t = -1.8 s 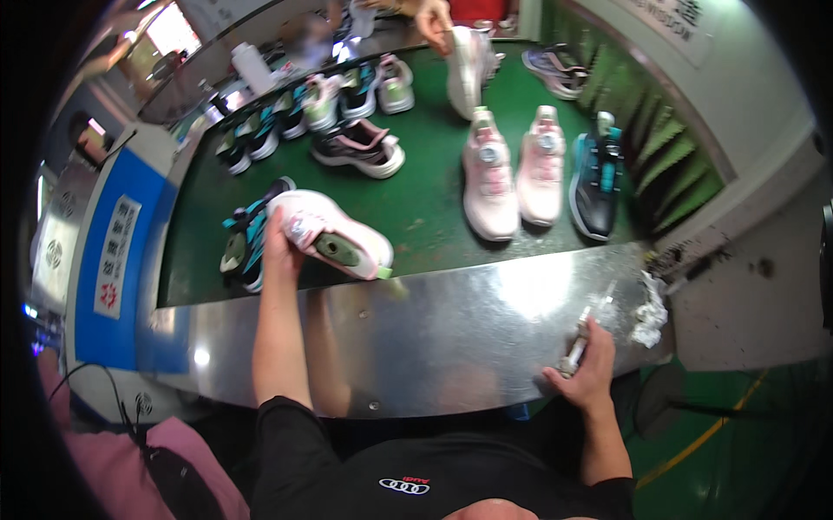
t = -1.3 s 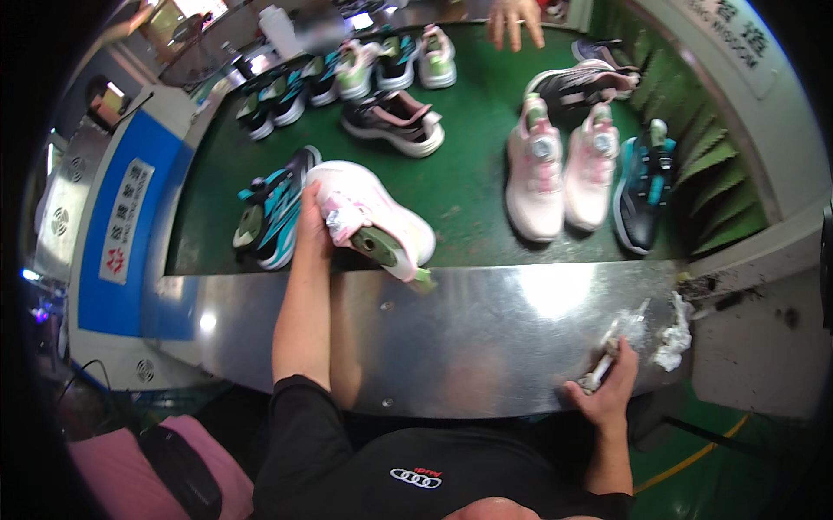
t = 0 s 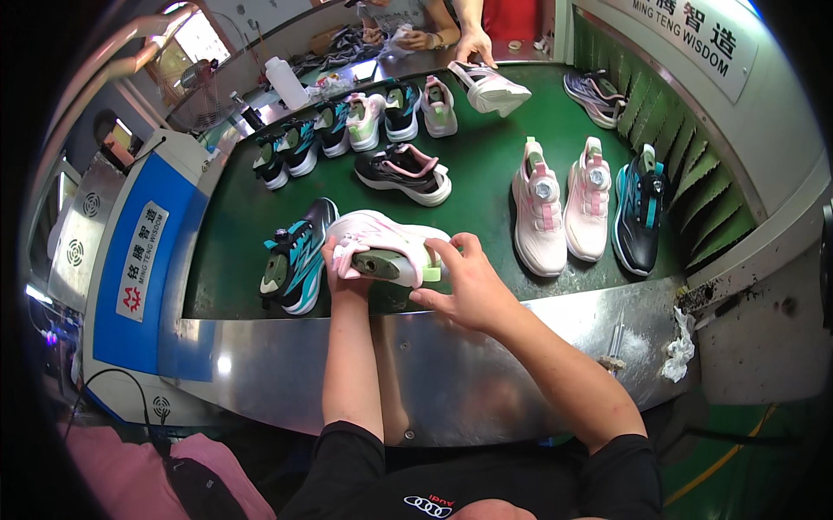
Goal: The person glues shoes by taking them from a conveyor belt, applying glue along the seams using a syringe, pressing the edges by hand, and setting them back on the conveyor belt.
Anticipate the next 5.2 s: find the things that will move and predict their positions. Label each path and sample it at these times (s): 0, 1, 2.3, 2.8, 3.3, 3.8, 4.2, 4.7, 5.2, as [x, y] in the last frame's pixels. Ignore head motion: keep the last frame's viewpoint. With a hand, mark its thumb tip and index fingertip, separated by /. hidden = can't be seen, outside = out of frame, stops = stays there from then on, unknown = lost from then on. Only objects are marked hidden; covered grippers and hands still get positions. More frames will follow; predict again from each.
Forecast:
pale pink sneaker with green heel: [387, 251] [405, 239] [409, 252] stops
black and pink sneaker: [491, 88] [491, 88] [491, 88] [491, 88] [491, 88] [497, 202] [534, 234] [573, 432] [579, 437]
left hand: [328, 236]/[353, 222] [360, 225]/[349, 216] [399, 319]/[380, 293] [396, 320]/[379, 295] [440, 251]/[424, 219] [490, 231]/[476, 185] [507, 259]/[493, 204] [514, 473]/[524, 379] [518, 489]/[537, 431]
right hand: [419, 296]/[434, 243] [544, 416]/[558, 371] [588, 401]/[620, 366] [586, 405]/[619, 367] [589, 408]/[621, 367] [583, 406]/[609, 370] [595, 429]/[642, 365] [539, 443]/[587, 354] [587, 431]/[570, 363]

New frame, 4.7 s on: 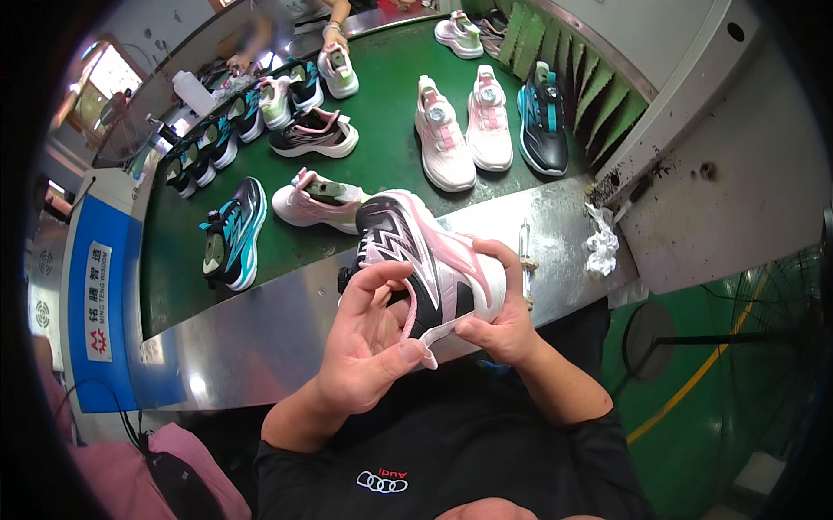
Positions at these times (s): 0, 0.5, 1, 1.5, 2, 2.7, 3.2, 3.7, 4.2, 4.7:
glue syringe: [526, 257] [526, 257] [526, 257] [526, 257] [526, 257] [526, 257] [526, 257] [526, 257] [526, 257] [504, 272]
black and pink sneaker: [427, 266] [442, 276] [466, 276] [464, 278] [452, 277] [401, 115] [363, 140] [359, 238] [349, 297] [355, 323]
left hand: [418, 350]/[402, 256] [441, 378]/[437, 310] [444, 384]/[445, 337] [441, 381]/[441, 337] [437, 384]/[436, 338] [387, 162]/[375, 115] [378, 198]/[362, 157] [371, 315]/[358, 277] [398, 362]/[382, 326] [292, 302]/[282, 270]
right hand: [453, 330]/[477, 238] [499, 310]/[472, 256] [476, 303]/[452, 275] [469, 306]/[444, 281] [464, 309]/[442, 275] [530, 209]/[488, 193] [562, 302]/[530, 265] [530, 342]/[519, 288] [494, 343]/[512, 278] [503, 326]/[506, 263]

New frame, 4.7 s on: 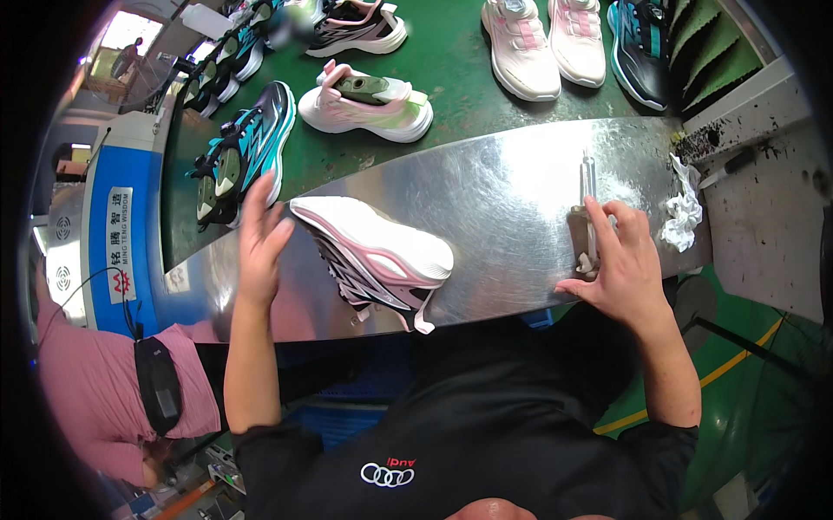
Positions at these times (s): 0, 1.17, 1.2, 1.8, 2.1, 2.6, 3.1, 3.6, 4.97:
glue syringe: [586, 214] [621, 279] [623, 283] [532, 326] [524, 317] [520, 321] [514, 325] [506, 328] [622, 271]
black and pink sneaker: [375, 259] [388, 251] [389, 251] [388, 244] [386, 245] [384, 246] [381, 248] [379, 249] [392, 229]
left hand: [290, 232]/[283, 190] [305, 189]/[324, 175] [306, 189]/[325, 176] [309, 190]/[323, 173] [306, 192]/[322, 175] [302, 191]/[320, 177] [301, 191]/[321, 180] [300, 192]/[319, 180] [326, 187]/[333, 172]
right hand: [568, 285]/[588, 203] [607, 390]/[631, 266] [605, 390]/[630, 269] [664, 392]/[540, 305] [653, 382]/[525, 301] [647, 395]/[522, 308] [624, 421]/[516, 318] [606, 441]/[511, 329] [619, 311]/[622, 252]

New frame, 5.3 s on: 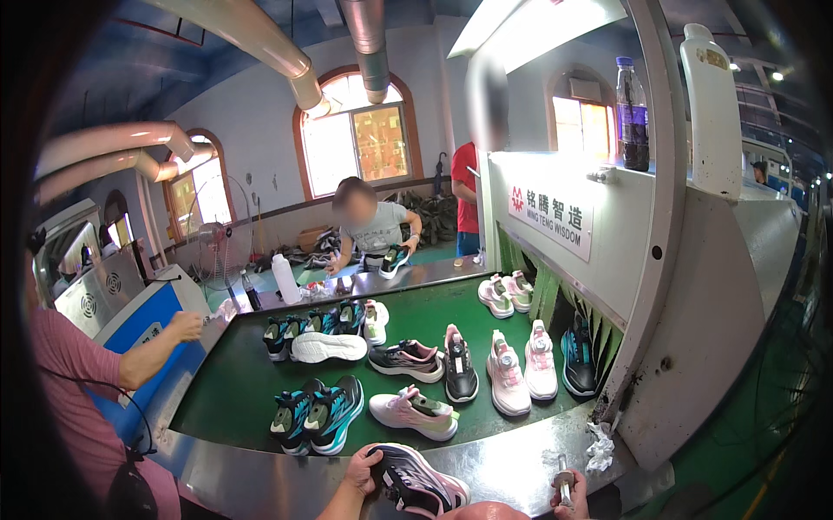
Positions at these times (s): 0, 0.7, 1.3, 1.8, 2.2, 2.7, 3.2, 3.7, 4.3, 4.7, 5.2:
glue syringe: [564, 480] [548, 474] [542, 470] stops
black and pink sneaker: [416, 481] [413, 497] [413, 493] [416, 491] [425, 486] [415, 493] [412, 495] stops
left hand: [382, 453]/[385, 444] [374, 451]/[382, 446] [378, 455]/[383, 447] [387, 472]/[378, 441] [418, 512]/[424, 475] [405, 516]/[407, 481] [404, 519]/[404, 488] outside/[402, 492] [399, 515]/[402, 486] [398, 512]/[400, 483] [392, 515]/[399, 487]
right hand: [533, 500]/[562, 472] [535, 519]/[553, 470] outside/[481, 483] outside/[466, 478] [451, 518]/[464, 476] [454, 497]/[434, 490] [442, 501]/[428, 497] [442, 499]/[434, 497] [443, 502]/[429, 500] stops

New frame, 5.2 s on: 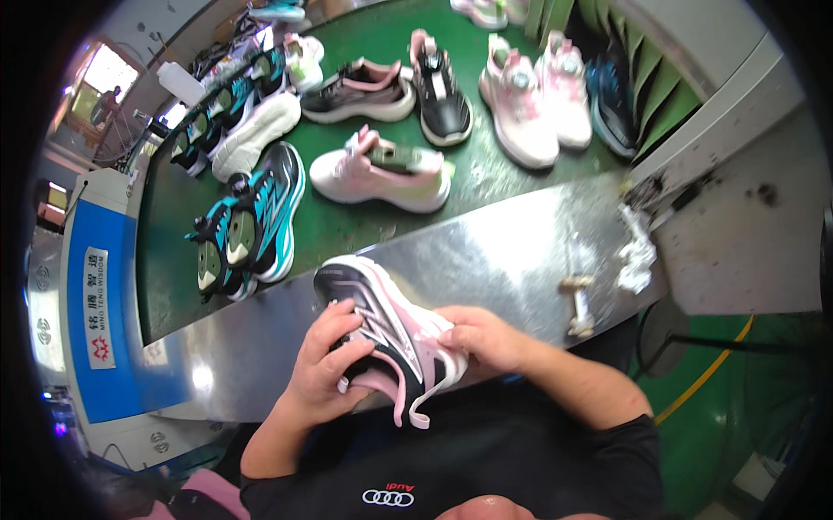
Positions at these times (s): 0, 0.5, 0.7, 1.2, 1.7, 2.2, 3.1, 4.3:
black and pink sneaker: [389, 331] [342, 269] [343, 120] [479, 30] stops
black and pink sneaker: [256, 135] [256, 135] [256, 135] [256, 135] [256, 135] [256, 135] [275, 124] [288, 117]
left hand: [375, 383]/[372, 344] [323, 310]/[292, 251] [330, 138]/[311, 72] [441, 235]/[424, 182] [356, 288]/[327, 254] [233, 188]/[207, 170] [273, 137]/[254, 111] [269, 157]/[252, 107]
right hand: [437, 338]/[416, 323] [540, 371]/[526, 330] [535, 375]/[521, 343] [543, 391]/[529, 365] [518, 366]/[505, 345] [489, 363]/[473, 340] [468, 374]/[455, 336] [464, 374]/[450, 339]

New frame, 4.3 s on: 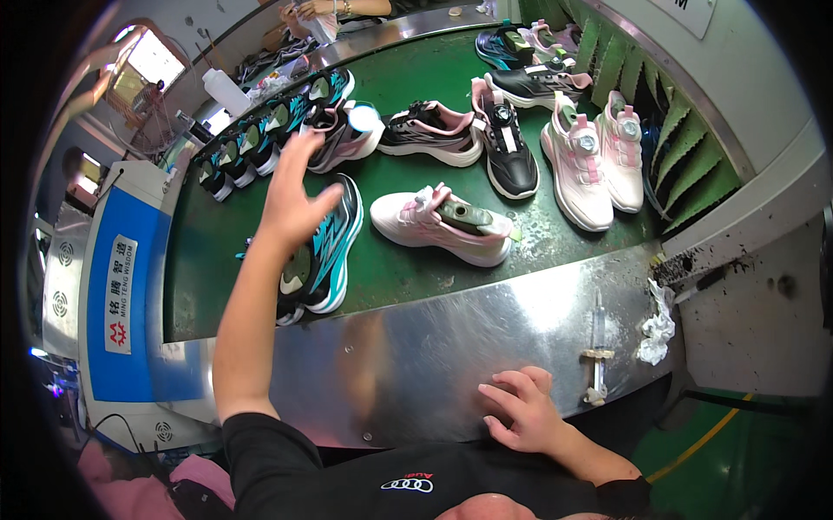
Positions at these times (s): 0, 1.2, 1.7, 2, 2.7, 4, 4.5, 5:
pale pink sneaker with green heel: [442, 226] [450, 341] [444, 331] stops
glue syringe: [597, 351] [589, 351] [596, 362] [609, 361] [597, 355] [603, 372] stops
black and pink sneaker: [536, 86] [536, 86] [536, 86] [536, 86] [556, 88] [436, 414] [443, 423] [442, 428]
left hand: [328, 196]/[314, 143] [418, 350]/[446, 339] [381, 322]/[371, 273] [428, 212]/[411, 188] [543, 99]/[537, 62] [414, 437]/[406, 436] [415, 438]/[397, 428] [416, 443]/[383, 418]
right hand: [492, 421]/[485, 392] [572, 410]/[589, 340] [569, 419]/[596, 349] [571, 431]/[607, 349] [566, 422]/[595, 361] [562, 431]/[573, 372] [522, 402]/[463, 377] [513, 415]/[454, 393]

